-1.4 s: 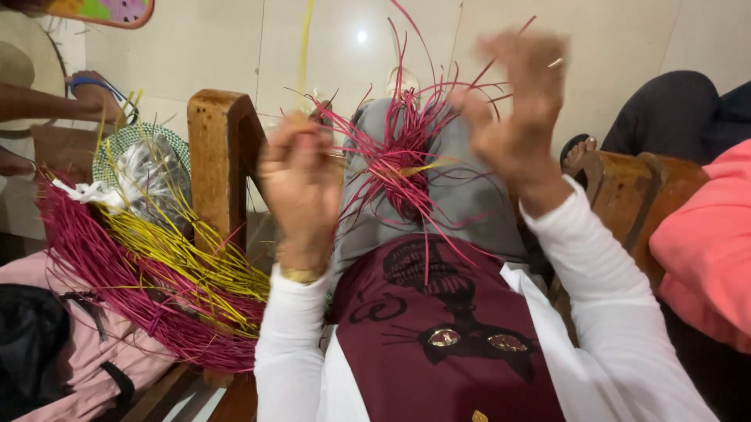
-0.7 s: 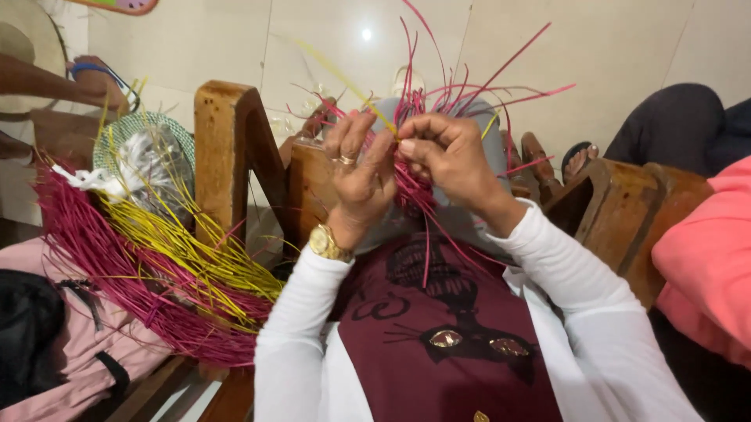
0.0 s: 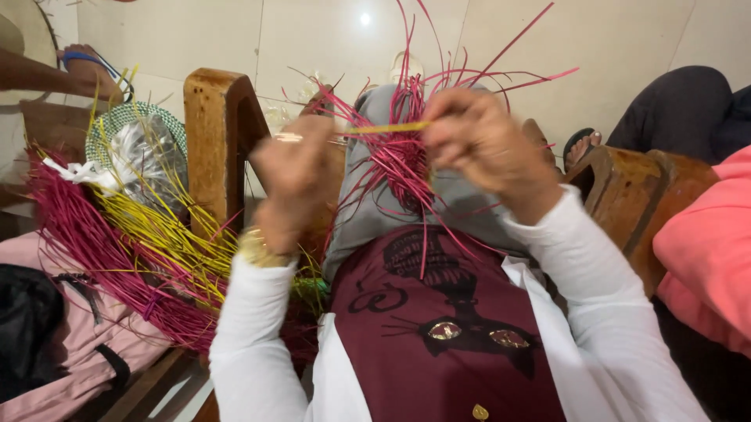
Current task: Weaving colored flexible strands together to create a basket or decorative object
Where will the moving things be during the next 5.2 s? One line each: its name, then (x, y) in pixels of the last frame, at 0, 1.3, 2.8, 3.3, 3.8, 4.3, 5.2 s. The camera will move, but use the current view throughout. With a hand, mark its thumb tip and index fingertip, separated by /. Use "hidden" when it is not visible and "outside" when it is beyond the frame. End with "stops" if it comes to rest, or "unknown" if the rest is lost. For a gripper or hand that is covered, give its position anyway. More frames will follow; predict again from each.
pink straw weaving: (400, 155) (395, 146) (394, 150) (393, 141) (399, 153) (399, 132) (397, 134)
yellow straw strand: (385, 129) (432, 127) (463, 169) (446, 166) (428, 160) (451, 144) (454, 152)
left hand: (320, 134)/(337, 131) (380, 152)/(378, 155) (378, 154)/(378, 160) (381, 140)/(380, 149) (378, 144)/(374, 154) (383, 138)/(384, 138) (389, 157)/(376, 136)
right hand: (438, 123)/(437, 112) (394, 164)/(390, 167) (391, 170)/(388, 170) (378, 169)/(366, 160) (461, 111)/(463, 118) (395, 148)/(393, 143) (399, 140)/(395, 142)

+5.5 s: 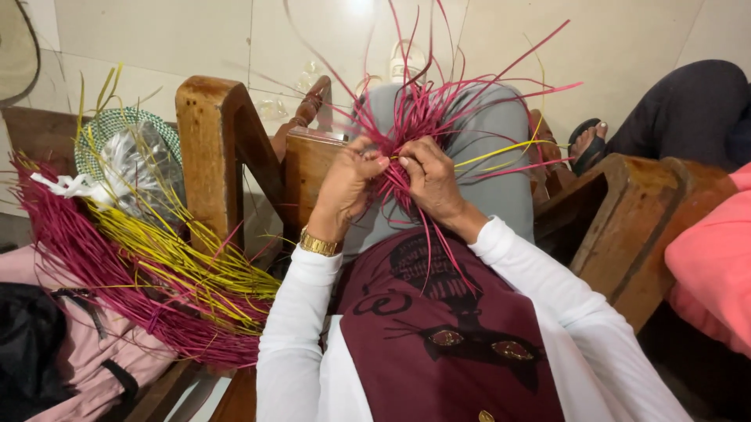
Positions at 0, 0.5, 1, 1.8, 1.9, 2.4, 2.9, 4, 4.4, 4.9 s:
yellow straw strand: (460, 164) (457, 169) (463, 171) (458, 173) (459, 176) (456, 174) (461, 178) (471, 197) stops
left hand: (389, 160)/(377, 137) (320, 169)/(276, 167) (372, 147)/(378, 136) (381, 153)/(380, 147) (382, 153)/(384, 150) (371, 157)/(367, 157) (378, 151)/(380, 159) (385, 163)/(386, 164) (386, 161)/(389, 165) (382, 162)/(383, 173)
right hand: (402, 154)/(399, 156) (397, 162)/(387, 154) (398, 162)/(390, 155) (394, 165)/(388, 157) (395, 165)/(389, 158) (394, 163)/(388, 157) (395, 160)/(394, 161) (394, 160)/(390, 154) (396, 182)/(396, 183) (404, 184)/(403, 185)

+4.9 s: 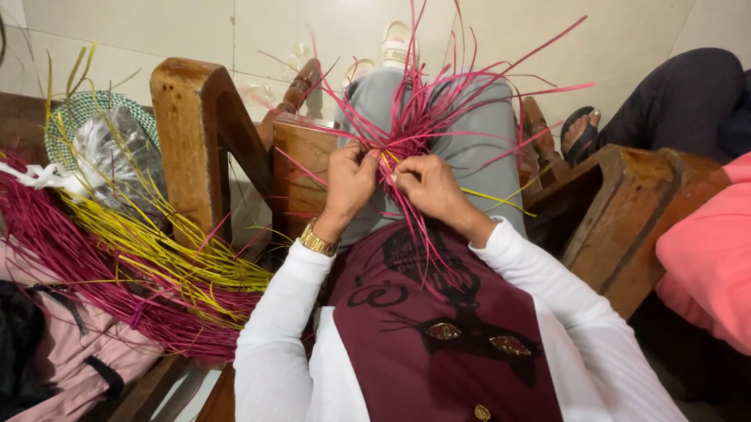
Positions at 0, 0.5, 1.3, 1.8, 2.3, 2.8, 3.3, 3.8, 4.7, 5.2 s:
pink straw weaving: (400, 150) (400, 146) (398, 147) (390, 146) (393, 151) (391, 153) (390, 154) (388, 155) (387, 152) (386, 143)
yellow straw strand: (466, 192) (479, 196) (362, 148) (333, 132) (342, 142) (333, 134) (327, 132) (319, 130) (316, 136) (316, 124)
left hand: (373, 153)/(374, 164) (376, 154)/(378, 167) (375, 153)/(376, 163) (373, 149)/(376, 152) (379, 153)/(381, 156) (369, 161)/(374, 154) (372, 161)/(375, 160) (372, 165)/(378, 165) (367, 170)/(376, 168) (366, 160)/(371, 157)
right hand: (396, 175)/(395, 177) (397, 167)/(392, 166) (396, 165)/(390, 156) (383, 176)/(383, 170) (383, 169)/(379, 149) (389, 159)/(381, 143) (386, 159)/(376, 150) (392, 158)/(381, 152) (374, 171)/(371, 173) (369, 156)/(367, 153)

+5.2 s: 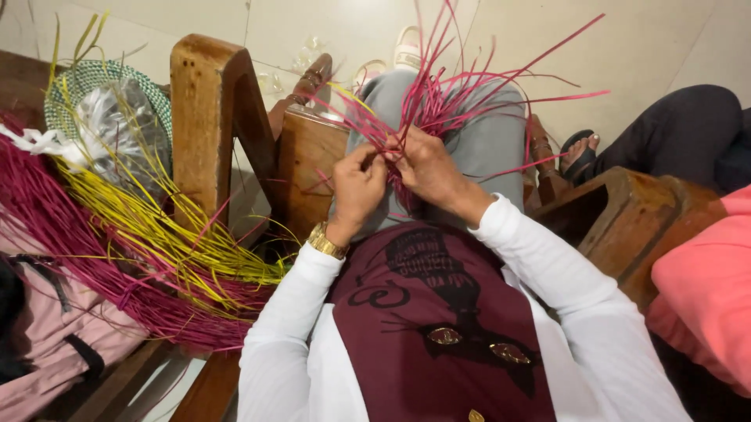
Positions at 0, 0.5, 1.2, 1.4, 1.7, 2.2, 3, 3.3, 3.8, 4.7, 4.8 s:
pink straw weaving: (404, 141) (406, 142) (402, 150) (398, 153) (393, 160) (391, 162) (351, 207) stops
yellow straw strand: (361, 107) (368, 107) (406, 153) (405, 155) (403, 170) (367, 183) outside stops
left hand: (381, 156)/(386, 153) (379, 161)/(387, 161) (380, 143)/(378, 153) (376, 134)/(376, 137) (316, 85)/(320, 82) (328, 148)/(322, 139) (85, 262)/(78, 256) (85, 268)/(79, 260) (46, 270)/(41, 264) (112, 225)/(109, 218) (118, 228)/(115, 221)
right hand: (385, 152)/(384, 149) (393, 158)/(387, 158) (394, 190)/(401, 180) (392, 190)/(400, 180) (398, 191)/(403, 182) (392, 197)/(394, 184) (303, 214)/(302, 202) (269, 243)/(264, 236) (278, 255)/(276, 248) (299, 258)/(297, 251) (298, 258)/(296, 250)

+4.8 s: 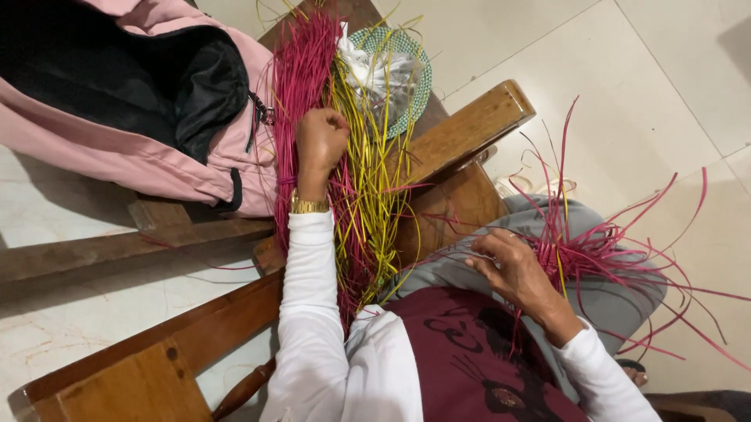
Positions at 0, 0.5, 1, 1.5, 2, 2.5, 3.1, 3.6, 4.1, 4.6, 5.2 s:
yellow straw strand: hidden hidden hidden hidden hidden hidden hidden (364, 153) (328, 145) (572, 261) (653, 274)
left hand: (345, 134)/(349, 129) (343, 133)/(346, 145) (335, 131)/(336, 126) (341, 141)/(335, 125) (372, 145)/(387, 139) (356, 149)/(361, 143) (354, 159)/(359, 154) (366, 147)/(367, 151) (274, 87)/(287, 94) (557, 261)/(578, 251) (537, 236)/(539, 241)
right hand: (467, 259)/(472, 253) (467, 258)/(471, 252) (470, 258)/(475, 254) (469, 261)/(474, 255) (468, 260)/(472, 254) (470, 263)/(473, 256) (469, 263)/(473, 256) (469, 263)/(473, 257) (471, 262)/(476, 255) (566, 261)/(570, 236) outside

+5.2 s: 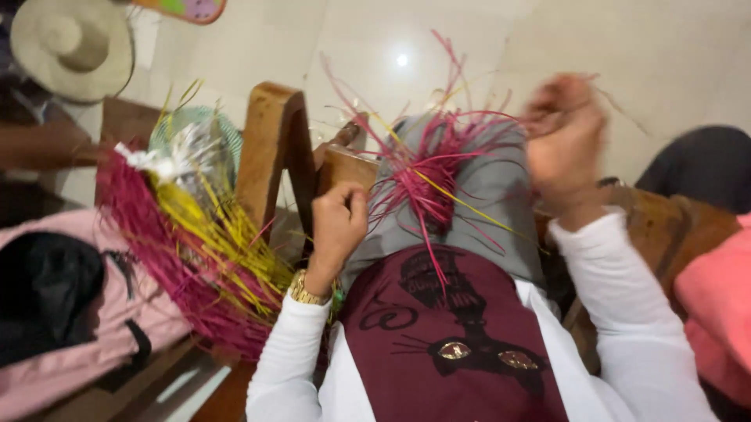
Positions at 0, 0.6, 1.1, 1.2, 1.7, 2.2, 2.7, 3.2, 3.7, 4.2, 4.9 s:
yellow straw strand: (437, 188) (437, 188) (437, 188) (437, 188) (437, 188) (437, 188) (437, 188) (437, 188) (437, 188) (484, 217) hidden
yellow straw strand: (452, 158) (467, 177) (409, 195) (430, 181) (426, 184) (399, 121) (408, 137) (378, 152) (427, 162) (424, 171) (407, 155)
left hand: (362, 195)/(369, 196) (401, 222)/(408, 218) (368, 241)/(373, 249) (380, 234)/(385, 235) (389, 244)/(397, 244) (289, 198)/(281, 203) (413, 144)/(412, 142) (325, 166)/(326, 170) (399, 170)/(397, 169) (409, 167)/(404, 169) (411, 168)/(411, 174)
right hand: (563, 94)/(552, 115) (425, 192)/(416, 186) unknown

